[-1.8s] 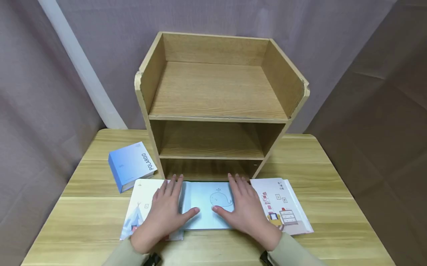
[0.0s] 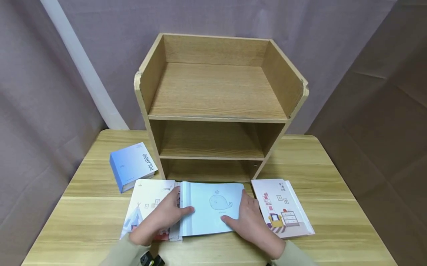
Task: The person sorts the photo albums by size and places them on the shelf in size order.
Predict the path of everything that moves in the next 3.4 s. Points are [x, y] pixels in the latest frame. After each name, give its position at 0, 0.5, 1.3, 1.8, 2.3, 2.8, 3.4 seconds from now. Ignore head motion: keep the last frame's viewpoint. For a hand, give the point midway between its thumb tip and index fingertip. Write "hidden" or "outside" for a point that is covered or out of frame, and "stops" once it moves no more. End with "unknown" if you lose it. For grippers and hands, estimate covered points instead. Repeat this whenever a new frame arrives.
light blue photo album with whale drawing: [211, 208] [209, 207] [208, 203] [210, 199] [211, 195] [217, 178] [213, 165]
left hand: [198, 197] [194, 194] [189, 189] [186, 186] [184, 181] [186, 175] [178, 166]
right hand: [241, 202] [240, 199] [249, 191] [244, 194] [246, 193] [257, 180] [256, 172]

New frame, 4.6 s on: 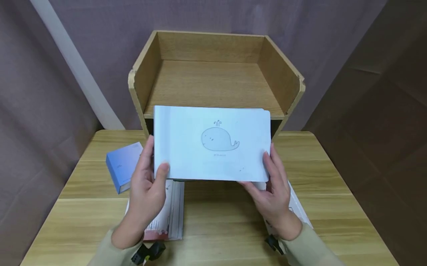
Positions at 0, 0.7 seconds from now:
light blue photo album with whale drawing: [212, 143] [217, 124]
left hand: [168, 150] [176, 141]
right hand: [260, 166] [272, 148]

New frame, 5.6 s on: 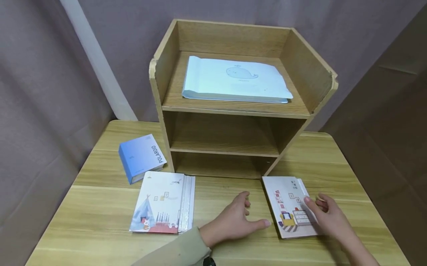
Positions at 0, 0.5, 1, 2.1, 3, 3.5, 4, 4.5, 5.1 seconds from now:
white photo album with armchair and dresser cover: [291, 206] [291, 206] [290, 205] [285, 207] [259, 205] [246, 195] [240, 185] [233, 176] [236, 152]
left hand: [264, 204] [271, 206] [275, 207] [270, 212] [252, 202] [241, 191] [232, 180] [225, 170] [224, 168]
right hand: [320, 196] [315, 203] [312, 203] [301, 201] [276, 198] [265, 190] [257, 186] [251, 188] [255, 170]

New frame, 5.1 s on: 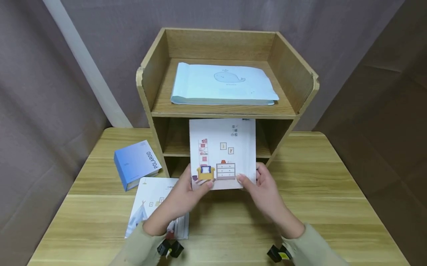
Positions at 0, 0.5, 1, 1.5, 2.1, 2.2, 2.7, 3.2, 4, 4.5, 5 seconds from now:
white photo album with armchair and dresser cover: [223, 154] [211, 146] [204, 142] [198, 143] [196, 143] [196, 143] [196, 141] [192, 135] [192, 130] stops
left hand: [217, 170] [201, 160] [195, 154] [190, 152] [186, 154] [186, 155] [185, 158] [170, 151] [175, 146] [174, 156] [171, 173]
right hand: [248, 171] [238, 159] [230, 150] [226, 152] [228, 158] [226, 160] [220, 161] [214, 155] [214, 148] [216, 160] [205, 177]

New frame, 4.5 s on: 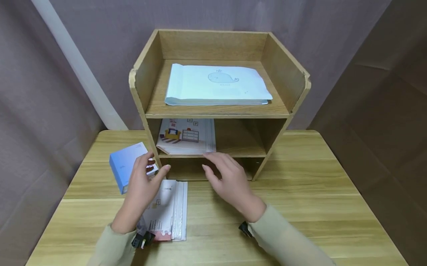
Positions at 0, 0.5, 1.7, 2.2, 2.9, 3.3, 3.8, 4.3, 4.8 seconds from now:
white photo album with blue tent cover: [159, 210] [159, 210] [159, 210] [155, 210] [163, 214] [177, 214] [187, 213] [199, 206] [213, 188]
left hand: [170, 158] [167, 174] [158, 189] [157, 191] [164, 189] [172, 191] [179, 191] [184, 188] [201, 197]
right hand: [211, 160] [202, 177] [195, 193] [193, 195] [198, 201] [207, 198] [213, 193] [223, 186] [239, 174]

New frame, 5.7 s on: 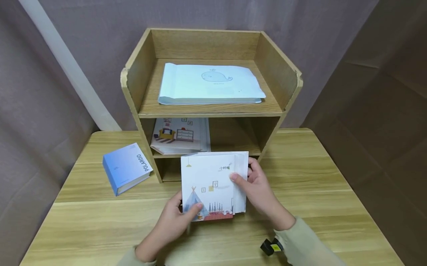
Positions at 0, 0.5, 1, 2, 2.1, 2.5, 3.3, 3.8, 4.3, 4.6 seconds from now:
white photo album with blue tent cover: [214, 185] [213, 177] [213, 163] [227, 149] [227, 149] [229, 147] [231, 144] [231, 138] [229, 134] [229, 133]
left hand: [209, 198] [208, 190] [208, 176] [213, 161] [212, 161] [213, 159] [216, 157] [216, 151] [215, 144] [215, 144]
right hand: [241, 167] [241, 172] [241, 177] [250, 171] [250, 170] [254, 166] [253, 164] [249, 161] [244, 155] [244, 154]

